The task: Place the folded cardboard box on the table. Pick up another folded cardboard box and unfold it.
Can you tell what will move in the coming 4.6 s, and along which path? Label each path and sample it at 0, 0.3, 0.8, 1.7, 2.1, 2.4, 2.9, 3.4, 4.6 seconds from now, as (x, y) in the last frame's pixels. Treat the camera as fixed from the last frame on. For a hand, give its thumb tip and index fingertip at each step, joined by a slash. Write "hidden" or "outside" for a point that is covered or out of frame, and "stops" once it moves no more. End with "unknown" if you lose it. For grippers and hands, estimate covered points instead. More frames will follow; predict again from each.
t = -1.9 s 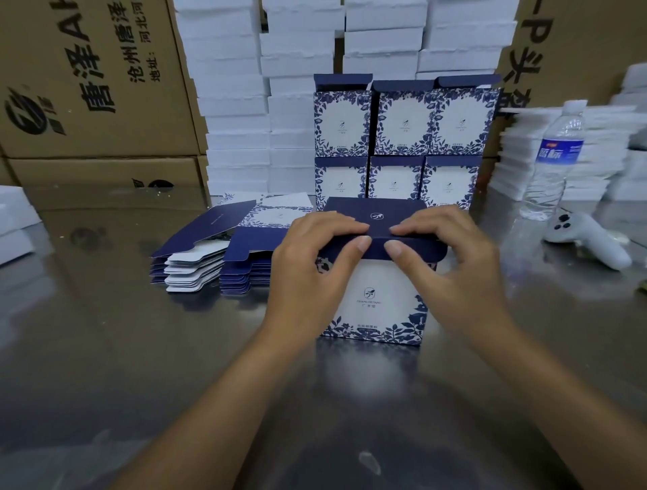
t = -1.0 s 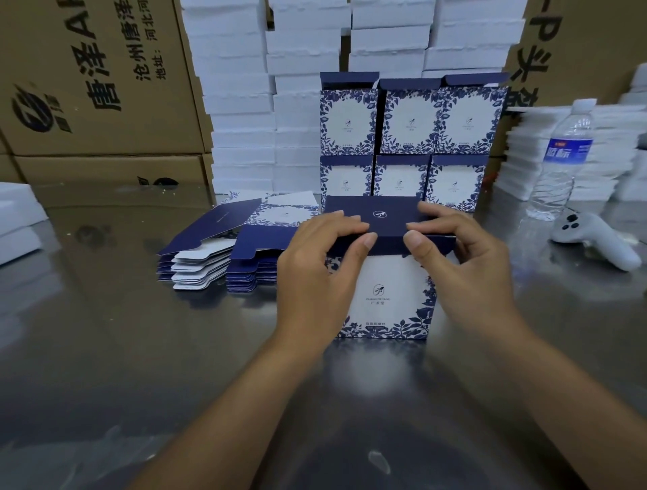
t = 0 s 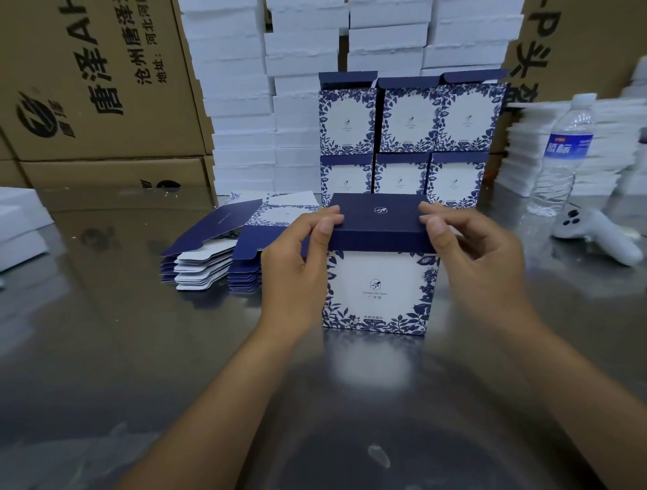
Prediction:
navy and white floral cardboard box: (379, 264) (379, 262) (378, 261) (402, 233) (455, 207) (465, 195) (470, 190) stops
navy and white floral cardboard box: (250, 222) (250, 222) (250, 222) (250, 222) (250, 222) (250, 222) (250, 222) (251, 217) (393, 225)
left hand: (327, 217)/(345, 214) (330, 217)/(342, 211) (328, 215)/(343, 216) (380, 256)/(373, 222) (374, 280)/(381, 270) (374, 279)/(380, 268) (374, 272)/(381, 279) (371, 280)/(376, 286) (287, 225)/(322, 244)
right hand: (430, 223)/(420, 221) (431, 221)/(422, 224) (441, 213)/(423, 214) (375, 252)/(435, 191) (427, 215)/(482, 171) (434, 203)/(488, 163) (377, 188)/(391, 170) (300, 214)/(310, 224) (470, 241)/(463, 227)

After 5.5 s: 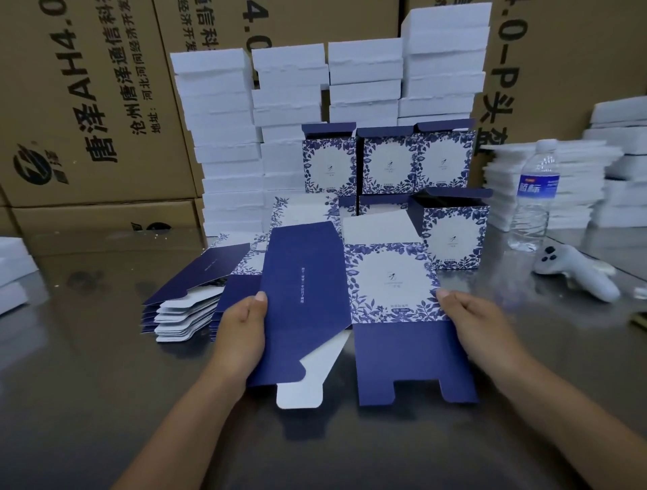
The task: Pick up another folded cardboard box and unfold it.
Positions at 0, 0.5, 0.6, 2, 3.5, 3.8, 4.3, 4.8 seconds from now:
navy and white floral cardboard box: (350, 298) (360, 314) (355, 319) (375, 369) (374, 359) (379, 360) (375, 347) (384, 326)
left hand: (260, 289)/(276, 314) (263, 284)/(288, 309) (259, 286)/(273, 316) (274, 289)/(286, 314) (323, 318)/(294, 298) (320, 307)/(295, 296) (269, 287)/(288, 309) (279, 290)/(282, 319)
right hand: (435, 286)/(442, 319) (439, 289)/(447, 322) (435, 293)/(447, 324) (448, 293)/(450, 324) (453, 275)/(434, 292) (442, 287)/(437, 311) (440, 284)/(428, 309) (452, 287)/(454, 313)

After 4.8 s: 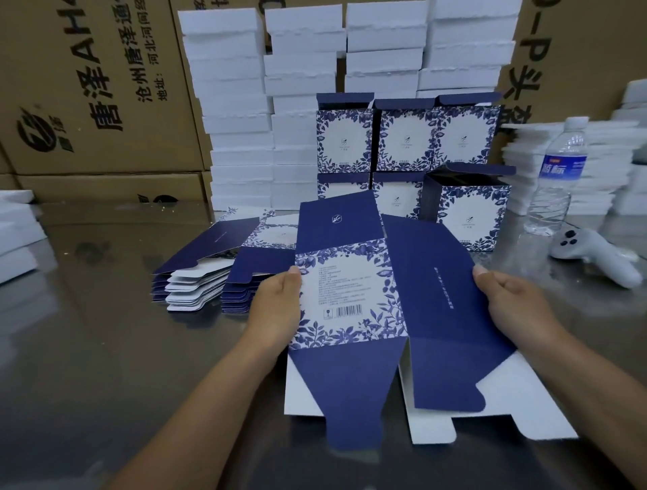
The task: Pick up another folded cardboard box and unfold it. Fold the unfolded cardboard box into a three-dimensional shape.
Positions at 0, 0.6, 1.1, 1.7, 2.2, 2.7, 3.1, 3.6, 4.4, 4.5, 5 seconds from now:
navy and white floral cardboard box: (398, 303) (387, 294) (377, 283) (379, 274) (378, 265) (393, 265) (380, 257) (376, 263) (382, 258) (374, 258) (397, 252)
left hand: (293, 263)/(296, 292) (281, 259)/(293, 286) (282, 263)/(295, 277) (291, 267)/(307, 278) (296, 252)/(322, 258) (340, 282)/(347, 268) (348, 307)/(335, 253) (339, 275)/(347, 269) (362, 309)/(357, 314) (362, 306)/(361, 315) (377, 302)/(372, 308)
right hand: (472, 267)/(470, 293) (463, 271)/(464, 301) (461, 271)/(451, 297) (462, 271)/(453, 305) (451, 279)/(456, 286) (409, 311)/(429, 239) (439, 273)/(409, 292) (446, 260)/(431, 286) (417, 287)/(422, 319) (416, 285)/(421, 316) (401, 288)/(418, 322)

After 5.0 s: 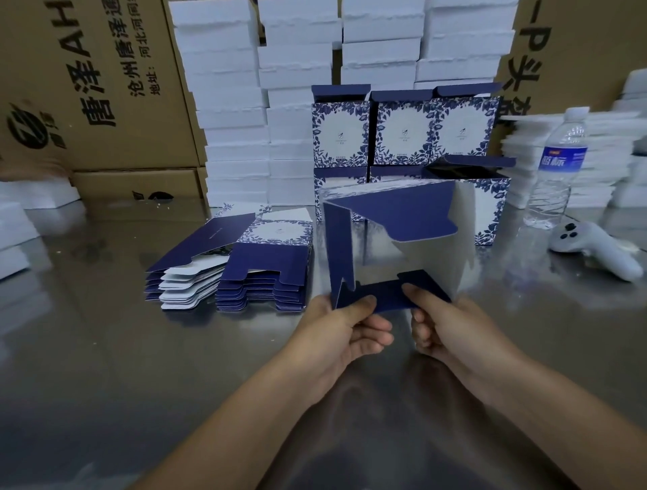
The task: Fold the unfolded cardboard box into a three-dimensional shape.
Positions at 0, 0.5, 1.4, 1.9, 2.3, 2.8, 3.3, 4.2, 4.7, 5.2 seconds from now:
navy and white floral cardboard box: (394, 247) (396, 245) (385, 263) (370, 265) (385, 273) (388, 272) (379, 266) (379, 265) (373, 265) (369, 265)
left hand: (375, 298)/(369, 304) (387, 304)/(392, 309) (360, 295)/(324, 234) (358, 254)/(340, 223) (384, 262)/(360, 244) (393, 267)/(363, 241) (388, 265)/(354, 237) (380, 273)/(352, 233) (367, 258)/(343, 234) (369, 247)/(339, 232)
right hand: (399, 284)/(416, 318) (386, 296)/(402, 330) (432, 258)/(433, 219) (438, 277)/(425, 232) (423, 264)/(448, 291) (437, 260)/(465, 295) (417, 278)/(444, 312) (406, 304)/(439, 328) (402, 327)/(437, 336) (407, 301)/(432, 291)

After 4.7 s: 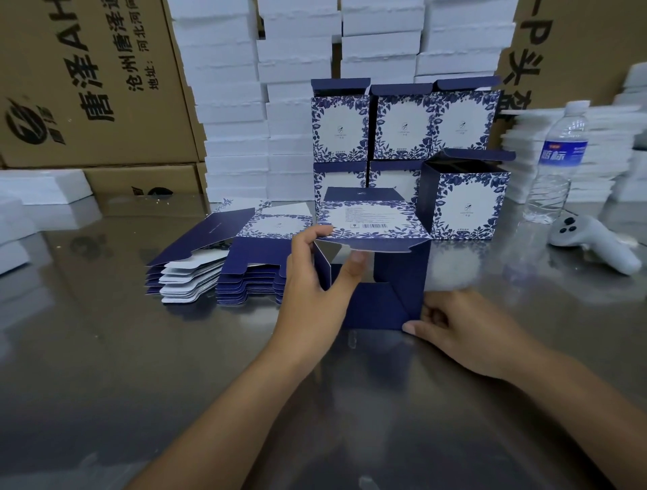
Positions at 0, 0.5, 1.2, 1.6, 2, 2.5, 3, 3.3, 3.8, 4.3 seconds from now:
navy and white floral cardboard box: (372, 258) (368, 257) (402, 267) (394, 271) (394, 270) (396, 269) (396, 269) (396, 269) (397, 268) (400, 273)
left hand: (366, 249)/(343, 227) (368, 239)/(338, 224) (370, 277)/(345, 284) (345, 255)/(321, 284) (360, 267)/(333, 292) (365, 279)/(329, 305) (365, 302)/(329, 319) (362, 305)/(332, 321) (362, 322)/(330, 329) (350, 232)/(355, 222)
right hand: (401, 320)/(436, 329) (406, 293)/(431, 284) (449, 234)/(442, 241) (440, 240)/(427, 247) (439, 241)/(425, 244) (442, 239)/(429, 243) (446, 236)/(433, 243) (444, 236)/(431, 243) (449, 256)/(422, 244) (409, 265)/(415, 246)

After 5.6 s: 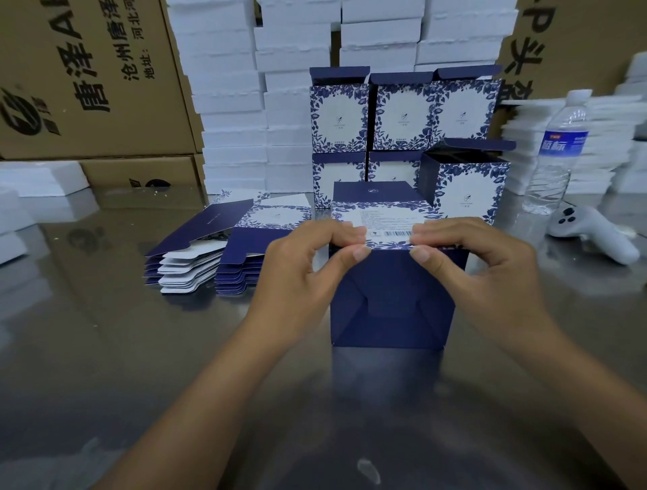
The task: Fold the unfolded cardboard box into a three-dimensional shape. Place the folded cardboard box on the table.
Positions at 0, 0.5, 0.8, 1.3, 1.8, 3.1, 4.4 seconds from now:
navy and white floral cardboard box: (390, 266) (393, 264) (390, 261) (390, 260) (393, 253) (388, 233) (402, 219)
left hand: (364, 245)/(366, 246) (347, 240)/(355, 237) (342, 237)/(349, 239) (344, 240)/(353, 226) (366, 254)/(351, 206) (292, 239)/(304, 216) (432, 296)/(374, 171)
right hand: (411, 243)/(415, 233) (428, 239)/(428, 232) (434, 238)/(433, 231) (438, 227)/(430, 226) (413, 256)/(443, 211) (454, 220)/(440, 216) (384, 229)/(389, 234)

